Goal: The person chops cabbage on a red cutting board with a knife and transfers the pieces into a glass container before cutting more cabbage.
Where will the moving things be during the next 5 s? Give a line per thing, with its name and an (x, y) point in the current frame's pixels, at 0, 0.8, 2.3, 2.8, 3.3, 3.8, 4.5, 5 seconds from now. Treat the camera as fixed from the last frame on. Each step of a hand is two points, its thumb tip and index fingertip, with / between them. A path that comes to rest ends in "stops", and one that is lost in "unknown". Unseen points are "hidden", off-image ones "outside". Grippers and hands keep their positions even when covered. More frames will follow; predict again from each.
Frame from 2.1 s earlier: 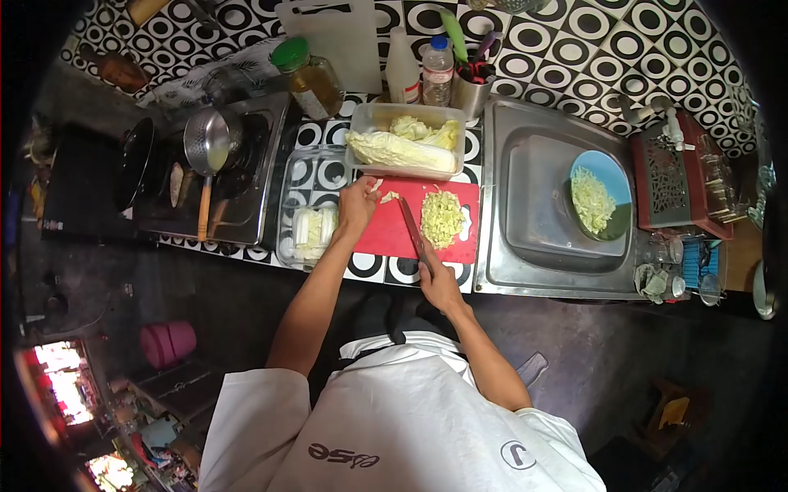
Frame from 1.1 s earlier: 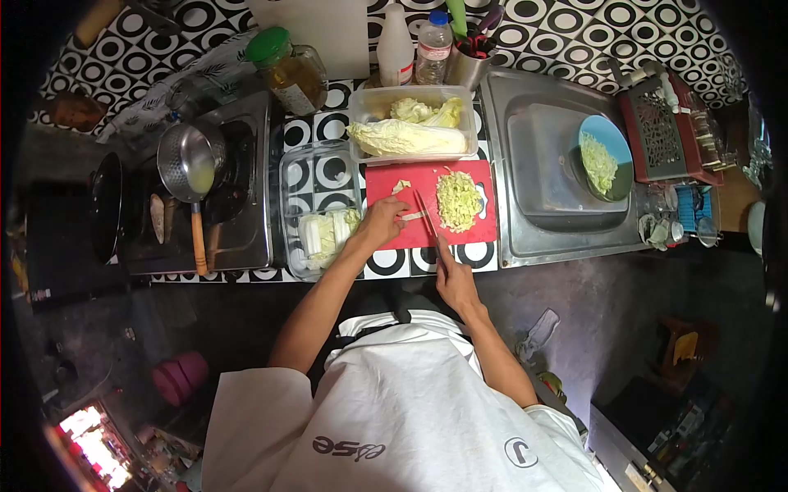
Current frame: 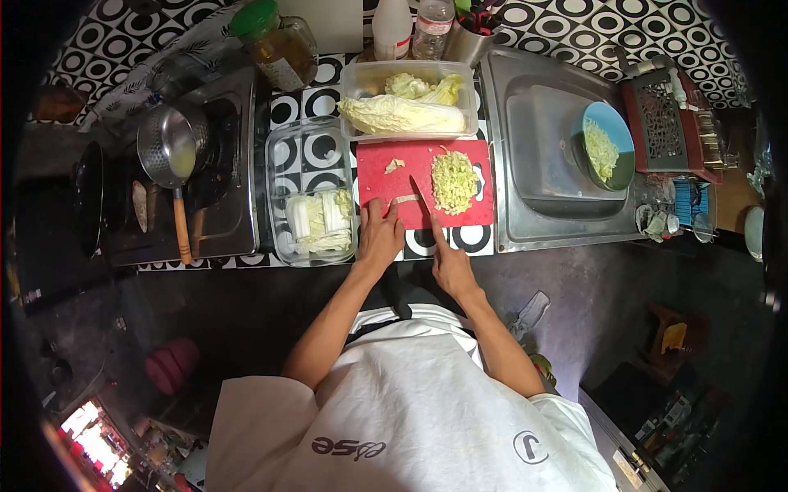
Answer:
kitchen knife with blue handle: (424, 205) (417, 205) (416, 206) (414, 204) (411, 205) stops
right hand: (438, 256)/(438, 214) (431, 259)/(431, 217) (430, 258)/(431, 218) (426, 252)/(427, 210) (425, 256)/(425, 214) stops

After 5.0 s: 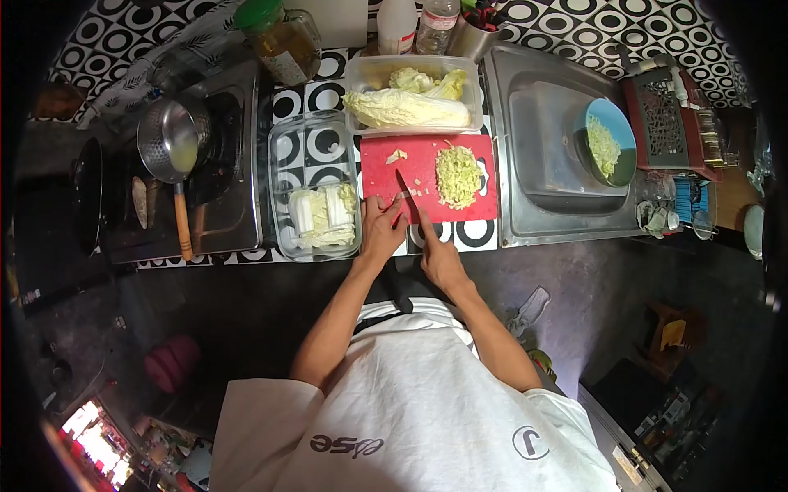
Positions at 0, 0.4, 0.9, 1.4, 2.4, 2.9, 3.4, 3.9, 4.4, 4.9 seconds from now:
kitchen knife with blue handle: (410, 200) (405, 201) (408, 195) (405, 200) (428, 197) (422, 198) (418, 200) (416, 193) (423, 195) (415, 203)

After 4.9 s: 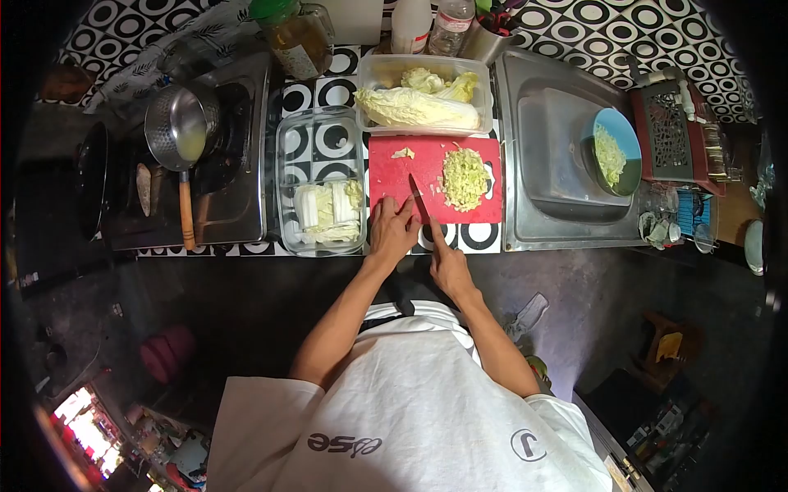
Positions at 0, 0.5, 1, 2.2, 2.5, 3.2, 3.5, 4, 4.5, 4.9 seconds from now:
kitchen knife with blue handle: (421, 203) (422, 201) (416, 200) (413, 199) (448, 195) (457, 197) (441, 197) (449, 209) (436, 214) (437, 210)
small leafy cabbage scrap: (404, 153) (404, 153) (404, 153) (404, 153) (404, 153) (404, 153) (406, 153) (408, 181) (413, 192) (420, 191)
left hand: (416, 220)/(411, 198) (415, 220)/(411, 198) (416, 220)/(412, 199) (413, 220)/(409, 200) (422, 218)/(416, 198) (421, 186)/(425, 181) (403, 162)/(401, 150) (420, 196)/(415, 179) (408, 202)/(403, 189) (418, 195)/(419, 191)
right hand: (435, 255)/(437, 215) (437, 253)/(437, 214) (433, 251)/(434, 210) (433, 250)/(430, 211) (455, 246)/(462, 207) (459, 243)/(468, 209) (445, 240)/(450, 212) (450, 246)/(448, 239) (448, 249)/(447, 243) (448, 244)/(451, 249)

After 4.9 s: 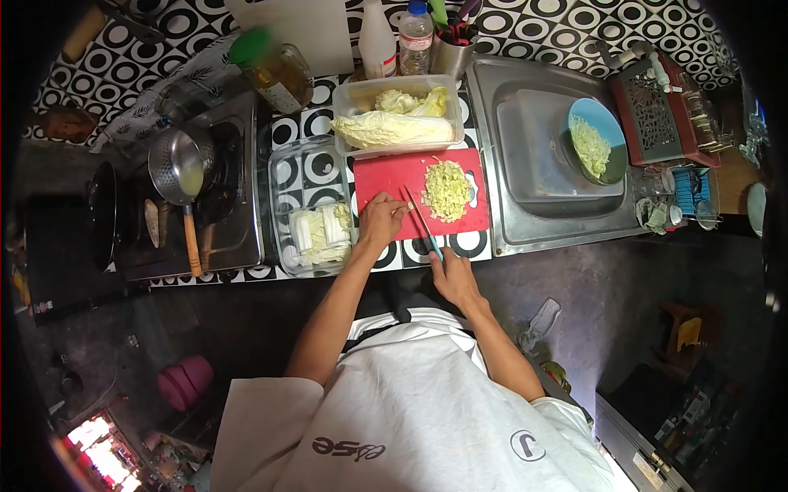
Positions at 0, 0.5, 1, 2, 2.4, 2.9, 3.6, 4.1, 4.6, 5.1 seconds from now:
kitchen knife with blue handle: (421, 223) (416, 219) (415, 217) (414, 223) (412, 219) (410, 222) (407, 219) stops
right hand: (434, 254)/(439, 259) (429, 252)/(440, 258) (424, 250)/(433, 260) (424, 254)/(432, 263) (425, 251)/(434, 258) (423, 255)/(433, 263) (420, 255)/(430, 262) (414, 252)/(424, 261) (421, 253)/(429, 258) (414, 252)/(425, 259)

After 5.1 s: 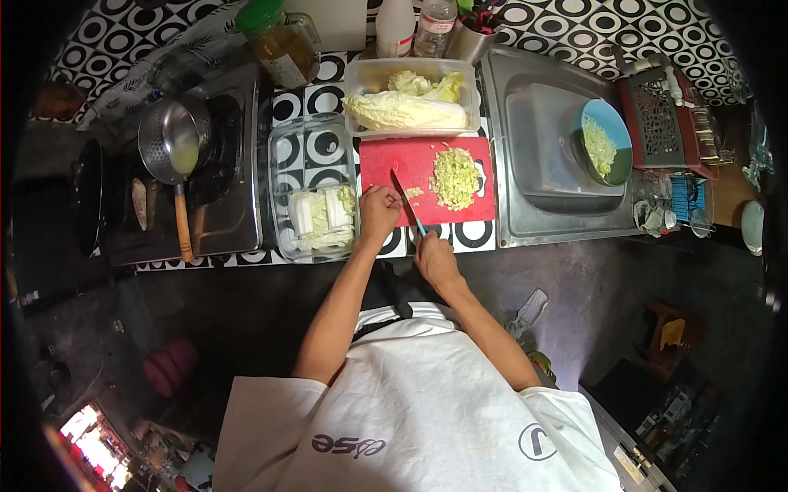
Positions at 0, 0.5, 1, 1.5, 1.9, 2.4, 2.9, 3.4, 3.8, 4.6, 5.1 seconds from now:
kitchen knife with blue handle: (408, 203) (410, 207) (405, 199) (404, 205) (413, 206) (453, 194) (462, 188) (509, 210) (504, 216) (495, 192) (449, 212)
left hand: (401, 201)/(397, 199) (398, 202)/(396, 199) (399, 202)/(397, 199) (397, 216)/(399, 209) (402, 219)/(400, 206) (438, 204)/(438, 186) (458, 214)/(471, 190) (447, 206)/(461, 170) (448, 217)/(461, 185) (407, 212)/(406, 199) (317, 217)/(296, 209)
right hand: (420, 240)/(430, 247) (420, 245)/(429, 250) (418, 233)/(427, 241) (418, 240)/(426, 247) (425, 241)/(435, 247) (457, 229)/(459, 238) (477, 220)/(488, 221) (526, 239)/(530, 239) (526, 240)/(530, 236) (518, 230)/(504, 240) (469, 247)/(459, 255)

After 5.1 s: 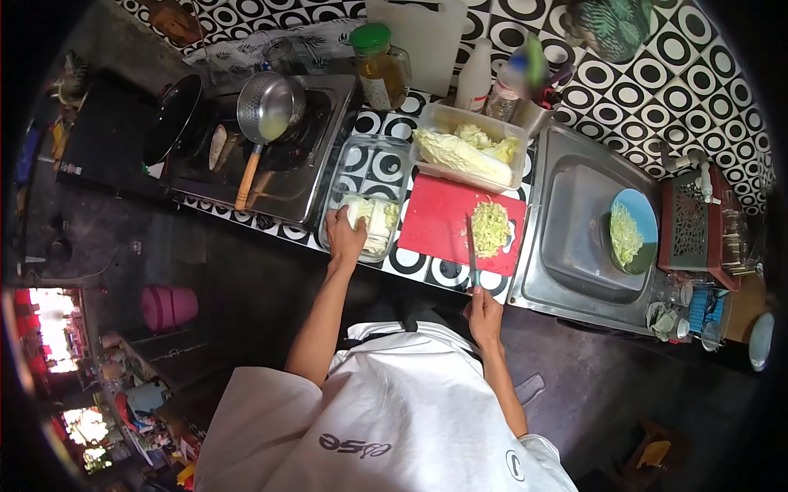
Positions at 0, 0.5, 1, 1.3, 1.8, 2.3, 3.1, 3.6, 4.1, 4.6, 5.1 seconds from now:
kitchen knife with blue handle: (472, 252) (435, 256) (444, 239) (459, 234) (453, 232) (451, 233) (454, 232) (456, 238) (456, 240) (456, 249) (450, 248)
white cabbage stalk chunk: (352, 213) (338, 209) (375, 163) (380, 166) (369, 160) hidden hidden hidden hidden hidden hidden
left hand: (361, 220)/(347, 206) (337, 216)/(335, 197) (372, 168)/(372, 159) (385, 173)/(379, 173) (367, 167)/(365, 159) (364, 168)/(362, 161) (360, 156)/(361, 152) (356, 154)/(359, 149) (346, 160)/(350, 153) (348, 167)/(353, 159) (345, 157)/(346, 150)
right hand: (479, 287)/(468, 294) (430, 292)/(424, 297) (441, 274)/(436, 279) (457, 267)/(451, 274) (455, 266)/(448, 276) (455, 265)/(447, 280) (453, 267)/(446, 277) (454, 268)/(449, 277) (453, 272)/(447, 280) (453, 276)/(445, 287) (450, 278)/(443, 290)

